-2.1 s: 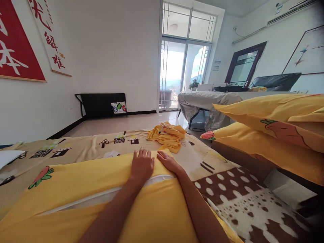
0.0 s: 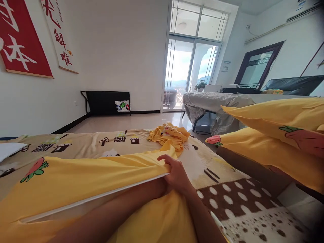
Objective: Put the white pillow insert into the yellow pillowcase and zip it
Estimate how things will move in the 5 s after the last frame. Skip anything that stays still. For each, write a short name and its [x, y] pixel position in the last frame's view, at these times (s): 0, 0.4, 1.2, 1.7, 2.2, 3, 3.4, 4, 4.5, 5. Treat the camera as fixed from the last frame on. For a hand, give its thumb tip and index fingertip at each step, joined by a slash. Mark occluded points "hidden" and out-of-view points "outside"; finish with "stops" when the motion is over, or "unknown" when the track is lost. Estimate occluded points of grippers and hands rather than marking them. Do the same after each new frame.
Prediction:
yellow pillowcase with carrot print: [101, 186] [97, 184] [101, 179] stops
white pillow insert: [94, 200] [97, 201] [101, 196] [103, 197] [103, 196] [103, 194] [103, 191] [103, 192] stops
left hand: [176, 177]/[174, 168] [167, 181]/[164, 179] [162, 159]/[166, 158] [165, 163]/[168, 156] unknown
right hand: [166, 174]/[158, 163] [167, 158]/[161, 154] [164, 158]/[158, 147] [168, 156]/[163, 150] [162, 159]/[157, 152] [166, 157]/[161, 151] stops

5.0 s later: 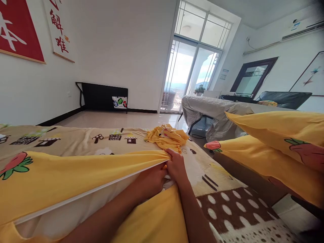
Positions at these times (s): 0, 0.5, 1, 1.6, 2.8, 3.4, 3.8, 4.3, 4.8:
left hand: [168, 176]/[175, 169] [168, 170]/[170, 165] [165, 170]/[169, 165] [167, 169]/[169, 159] [163, 178]/[167, 173] [161, 178]/[173, 173] [166, 173]/[169, 171] [161, 163]/[161, 155] [163, 160]/[161, 154]
right hand: [169, 162]/[160, 154] [166, 162]/[158, 155] [171, 165]/[163, 161] [165, 161]/[162, 157] [165, 160]/[162, 157] [168, 161]/[164, 155] [168, 161]/[163, 155] stops

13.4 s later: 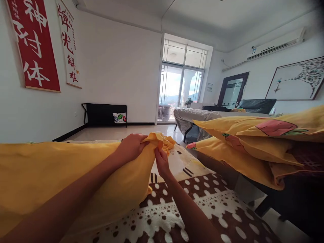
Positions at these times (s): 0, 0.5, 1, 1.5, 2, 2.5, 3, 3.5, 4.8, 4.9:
yellow pillowcase with carrot print: [81, 188] [83, 185] [86, 178] [86, 183] [85, 186] [78, 189] [73, 186] [74, 191] [80, 184] [82, 183]
left hand: [147, 140]/[146, 143] [148, 138]/[148, 139] [148, 123]/[137, 125] [158, 137]/[156, 140] [146, 144]/[135, 148] [143, 145]/[133, 144] [134, 145]/[134, 146] [140, 142]/[136, 148] [149, 147]/[140, 144] [150, 145]/[145, 146]
right hand: [156, 147]/[154, 155] [150, 155]/[150, 162] [143, 157]/[139, 162] [144, 158]/[143, 165] [151, 150]/[151, 155] [154, 144]/[153, 144] [150, 138]/[153, 138] [152, 141]/[152, 141] [140, 158]/[143, 155] [140, 158]/[143, 156]

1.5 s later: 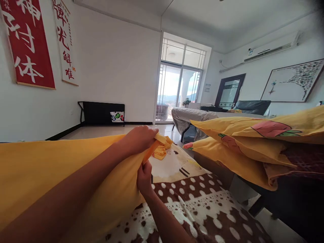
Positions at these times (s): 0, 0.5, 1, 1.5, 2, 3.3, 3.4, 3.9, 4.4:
yellow pillowcase with carrot print: [76, 186] [74, 189] [67, 192] [62, 189] [61, 194] [70, 186] [72, 185] [73, 182] [68, 185]
left hand: [154, 137]/[151, 140] [141, 144]/[130, 148] [137, 145]/[128, 144] [129, 145]/[128, 147] [134, 142]/[130, 148] [144, 148]/[136, 144] [146, 145]/[140, 146] [144, 148]/[138, 143] [142, 143]/[140, 146]
right hand: [139, 159]/[138, 166] [147, 151]/[146, 155] [149, 144]/[149, 144] [145, 139]/[149, 138] [147, 141]/[147, 141] [136, 159]/[138, 155] [136, 158]/[138, 156] [141, 157]/[141, 155] [137, 165]/[138, 161]

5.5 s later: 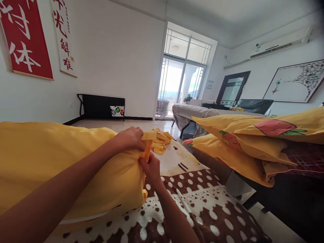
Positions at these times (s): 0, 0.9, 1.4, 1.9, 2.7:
yellow pillowcase with carrot print: [76, 172] [65, 180] [56, 186] [59, 187] [59, 187]
left hand: [142, 149]/[139, 143] [141, 145]/[137, 149] [144, 147]/[135, 151] [144, 146]/[142, 149] [138, 147]/[137, 146]
right hand: [139, 158]/[141, 160] [134, 166]/[134, 163] [139, 160]/[140, 160] [129, 161]/[136, 164] [139, 150]/[143, 155]

